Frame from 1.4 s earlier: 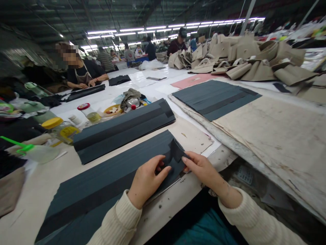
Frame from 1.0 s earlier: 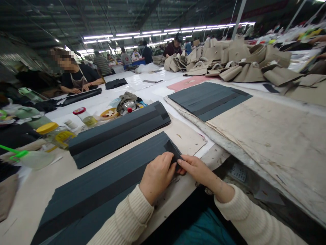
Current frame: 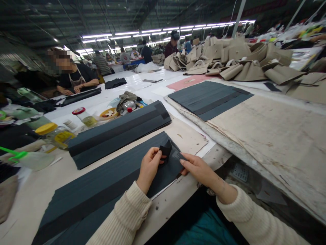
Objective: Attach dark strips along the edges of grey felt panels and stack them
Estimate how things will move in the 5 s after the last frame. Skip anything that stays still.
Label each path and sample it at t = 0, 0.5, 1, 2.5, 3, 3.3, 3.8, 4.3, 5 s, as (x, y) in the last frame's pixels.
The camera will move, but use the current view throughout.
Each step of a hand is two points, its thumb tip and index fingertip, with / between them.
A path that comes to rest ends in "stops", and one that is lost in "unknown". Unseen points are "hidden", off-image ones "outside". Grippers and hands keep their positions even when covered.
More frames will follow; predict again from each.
grey felt panel with dark strips: (105, 191) (105, 190) (106, 190) (101, 197) (104, 192) stops
left hand: (163, 151)/(164, 152) (156, 149)/(154, 150) (166, 154)/(170, 151) (172, 170)/(175, 163) (166, 164)/(166, 155) (162, 160)/(161, 154) (166, 166)/(163, 159) (161, 160)/(158, 154) (155, 163)/(159, 153)
right hand: (180, 162)/(175, 163) (183, 162)/(179, 147) (192, 155)/(187, 147) (190, 169)/(187, 166) (176, 176)/(168, 168) (176, 172)/(169, 164) (172, 166)/(168, 165) (172, 167)/(170, 166) (168, 175)/(161, 167)

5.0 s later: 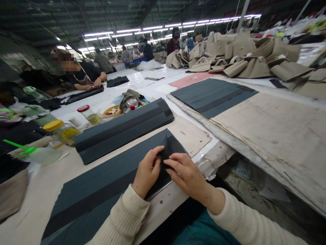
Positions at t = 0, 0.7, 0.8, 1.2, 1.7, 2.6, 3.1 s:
left hand: (158, 159)/(163, 149) (160, 157)/(158, 152) (160, 157)/(158, 152) (161, 157)/(160, 153) (169, 164)/(173, 156) (172, 167)/(174, 157) (173, 172)/(174, 159)
right hand: (172, 170)/(165, 162) (171, 169)/(163, 166) (172, 169)/(163, 165) (172, 169)/(164, 161) (188, 155)/(183, 143) (186, 151)/(178, 149) (186, 155)/(180, 153)

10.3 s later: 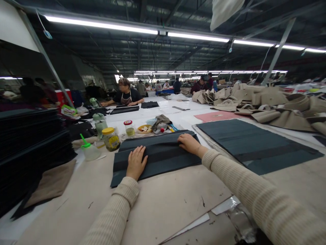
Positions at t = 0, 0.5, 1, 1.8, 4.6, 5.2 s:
grey felt panel with dark strips and black reverse: (158, 158) (158, 157) (157, 157) (158, 157) (155, 226) (163, 231)
left hand: (146, 156)/(145, 148) (146, 156)/(146, 148) (146, 156)/(146, 148) (146, 156)/(146, 148) (64, 244)/(61, 233) outside/(173, 208)
right hand: (180, 145)/(177, 142) (184, 146)/(177, 141) (184, 146)/(179, 141) (192, 156)/(188, 153) (204, 166)/(198, 154) outside/(174, 218)

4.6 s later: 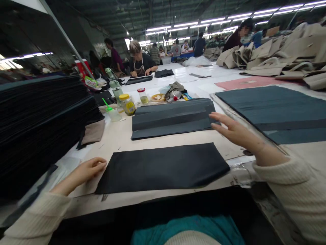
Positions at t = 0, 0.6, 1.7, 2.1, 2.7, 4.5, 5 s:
grey felt panel with dark strips and black reverse: (164, 167) (169, 168) (156, 170) (157, 169) (170, 169) (173, 158) (158, 164)
left hand: (105, 163)/(103, 158) (181, 176)/(177, 156) (123, 176)/(128, 163) (109, 165)/(109, 160) (114, 164)/(112, 156) (104, 164)/(104, 148) (101, 171)/(104, 173)
right hand: (213, 127)/(208, 117) (185, 179)/(177, 161) (185, 174)/(182, 158) (212, 158)/(215, 148) (213, 157)/(214, 151) unknown

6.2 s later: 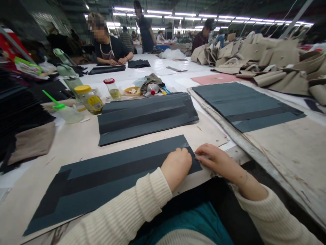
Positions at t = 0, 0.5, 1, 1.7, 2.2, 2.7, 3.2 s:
grey felt panel with dark strips and black reverse: (118, 176) (117, 176) (126, 180) (173, 176) (153, 171) (149, 149) (148, 148)
left hand: (185, 161)/(186, 163) (177, 146)/(179, 149) (187, 148)/(202, 139) (140, 113)/(148, 118) (75, 162)/(73, 164) (76, 169)/(86, 165) (72, 172)/(84, 166)
right hand: (198, 158)/(196, 156) (194, 160)/(193, 151) (164, 193)/(160, 181) (185, 148)/(176, 150) (151, 148)/(144, 147) (113, 161)/(104, 155) (82, 185)/(82, 184)

